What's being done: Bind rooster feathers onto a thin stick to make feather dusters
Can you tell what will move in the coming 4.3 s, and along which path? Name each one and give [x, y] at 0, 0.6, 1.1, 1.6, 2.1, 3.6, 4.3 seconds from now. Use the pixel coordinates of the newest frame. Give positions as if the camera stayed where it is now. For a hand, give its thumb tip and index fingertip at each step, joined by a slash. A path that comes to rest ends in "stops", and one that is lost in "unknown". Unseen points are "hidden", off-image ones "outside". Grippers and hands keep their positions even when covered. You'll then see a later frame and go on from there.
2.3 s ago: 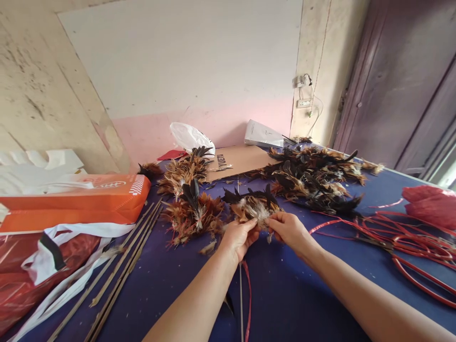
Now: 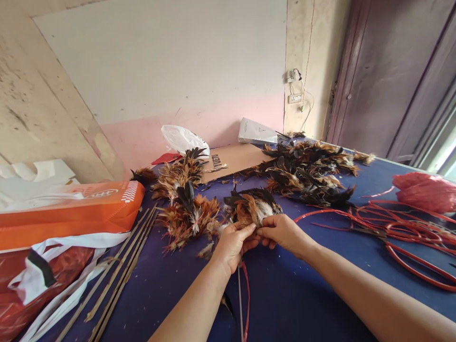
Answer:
bunch of brown and black rooster feathers: [249, 210] [258, 204] [252, 207] [248, 209] [242, 211] [238, 213] [242, 208]
right hand: [258, 231]/[260, 236] [266, 216]/[269, 217] [259, 219]/[261, 228] [259, 223]/[260, 230] [262, 226]/[260, 227] [260, 231]/[259, 231] [257, 224]/[255, 233]

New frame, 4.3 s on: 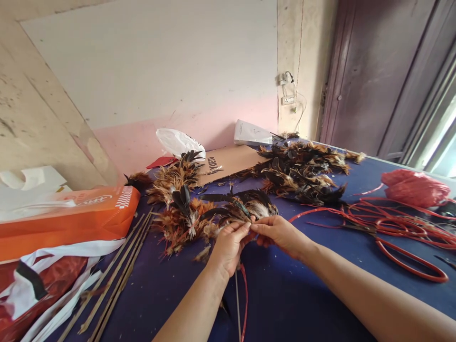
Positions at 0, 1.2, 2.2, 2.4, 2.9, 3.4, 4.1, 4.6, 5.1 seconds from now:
bunch of brown and black rooster feathers: [238, 210] [237, 207] [234, 207] [218, 205] [210, 202] [236, 209] [235, 210] [238, 210] [242, 209]
left hand: [253, 223]/[255, 222] [251, 220]/[257, 217] [248, 218]/[251, 219] [231, 211]/[233, 210] [225, 208]/[227, 208] [250, 222]/[253, 222] [251, 221]/[253, 223] [253, 223]/[254, 226] [259, 229]/[261, 230]
right hand: [252, 226]/[251, 234] [250, 226]/[251, 233] [255, 229]/[257, 231] [265, 223]/[262, 225] [260, 234]/[258, 239] [256, 217]/[255, 221] [252, 224]/[251, 228] [254, 225]/[254, 222] [256, 222]/[256, 226]

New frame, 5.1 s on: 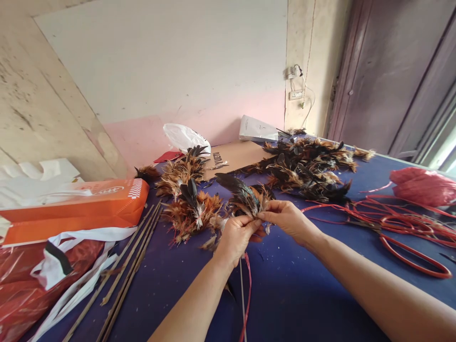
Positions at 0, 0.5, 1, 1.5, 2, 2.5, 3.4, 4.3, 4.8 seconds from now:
bunch of brown and black rooster feathers: [247, 201] [208, 197] [204, 197] [223, 199] [231, 202] [239, 199] [227, 197] [250, 193] [245, 201]
left hand: [264, 220]/[265, 222] [229, 203]/[230, 202] [225, 203]/[226, 203] [237, 210]/[239, 209] [245, 215]/[247, 213] [252, 211]/[253, 210] [241, 204]/[243, 204] [257, 202]/[257, 202] [253, 214]/[254, 217]
right hand: [260, 214]/[260, 218] [268, 206]/[267, 207] [263, 213]/[261, 217] [265, 209]/[265, 205] [266, 209]/[268, 207] [266, 214]/[266, 218] [266, 209]/[269, 211] [265, 198]/[270, 202] [253, 218]/[258, 223]

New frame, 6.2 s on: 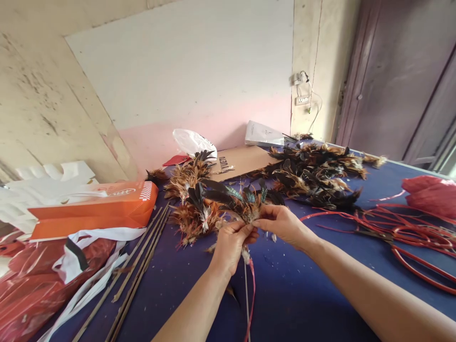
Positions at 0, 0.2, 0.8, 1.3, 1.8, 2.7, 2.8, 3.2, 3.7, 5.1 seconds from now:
bunch of brown and black rooster feathers: [247, 204] [248, 201] [245, 202] [225, 199] [222, 204] [230, 206] [233, 205] [242, 206] [247, 207] [253, 213]
short red plastic string: [254, 294] [254, 294] [254, 294] [252, 302] [262, 256] [269, 255] [267, 246] [261, 250] [269, 254] [285, 230]
left hand: [254, 223]/[256, 229] [255, 224]/[259, 230] [255, 225]/[258, 225] [240, 215]/[244, 216] [237, 216]/[239, 214] [243, 218]/[245, 217] [244, 219]/[247, 218] [251, 223]/[255, 222] [255, 227]/[259, 227] [260, 240]/[260, 246]
right hand: [256, 221]/[256, 223] [254, 220]/[255, 227] [253, 221]/[249, 224] [251, 261]/[262, 264] [259, 228]/[265, 234] [259, 236]/[261, 239] [259, 226]/[263, 231] [256, 228]/[258, 231] [258, 219]/[257, 222] [316, 182]/[322, 186]

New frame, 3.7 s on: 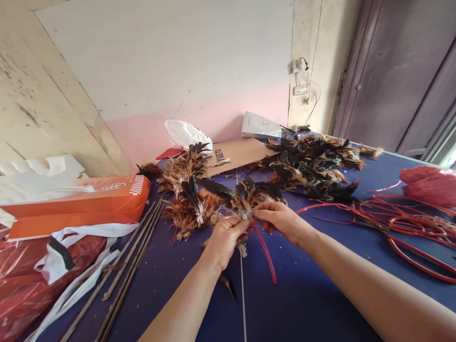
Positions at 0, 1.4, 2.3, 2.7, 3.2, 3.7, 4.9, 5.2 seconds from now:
bunch of brown and black rooster feathers: [242, 200] [249, 207] [237, 199] [235, 200] [236, 199] [241, 201] [246, 198] [258, 201]
short red plastic string: [265, 249] [281, 223] [245, 258] [245, 260] [244, 264] [245, 265] [245, 265] [244, 269]
left hand: [251, 221]/[255, 221] [256, 234]/[256, 240] [246, 218]/[251, 215] [245, 216]/[248, 215] [246, 217]/[249, 213] [252, 221]/[253, 225] [257, 228]/[256, 239] [258, 241]/[259, 251]
right hand: [254, 214]/[253, 216] [314, 174]/[321, 178] [257, 218]/[249, 206] [256, 221]/[249, 216] [261, 217]/[260, 222] [262, 223]/[258, 226] [256, 223]/[255, 229] [255, 230]/[259, 235]

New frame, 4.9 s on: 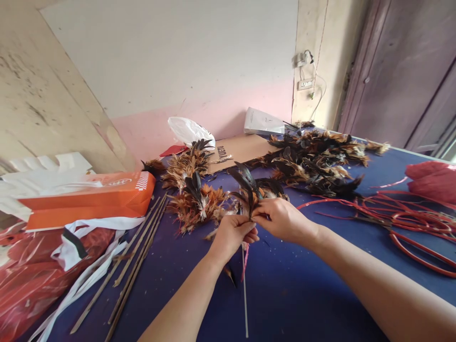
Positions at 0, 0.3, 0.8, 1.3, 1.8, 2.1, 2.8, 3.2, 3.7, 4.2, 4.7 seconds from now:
bunch of brown and black rooster feathers: [248, 193] [259, 195] [274, 212] [244, 191] [265, 198] [289, 221] [249, 197] [258, 202] [259, 202] [258, 199] [254, 202]
left hand: [258, 221]/[257, 232] [259, 234]/[259, 243] [268, 228]/[271, 239] [250, 210]/[245, 211] [260, 228]/[261, 233] [262, 227]/[258, 228] [250, 216]/[248, 216] [253, 219]/[255, 220] [261, 229]/[260, 228] [258, 225]/[255, 232] [252, 217]/[254, 221]
right hand: [257, 217]/[256, 222] [256, 223]/[260, 228] [270, 221]/[271, 224] [257, 216]/[260, 226] [261, 216]/[264, 223] [263, 217]/[263, 222] [254, 219]/[259, 227] [261, 216]/[264, 224] [263, 214]/[263, 222] [261, 218]/[258, 224] [258, 223]/[260, 228]

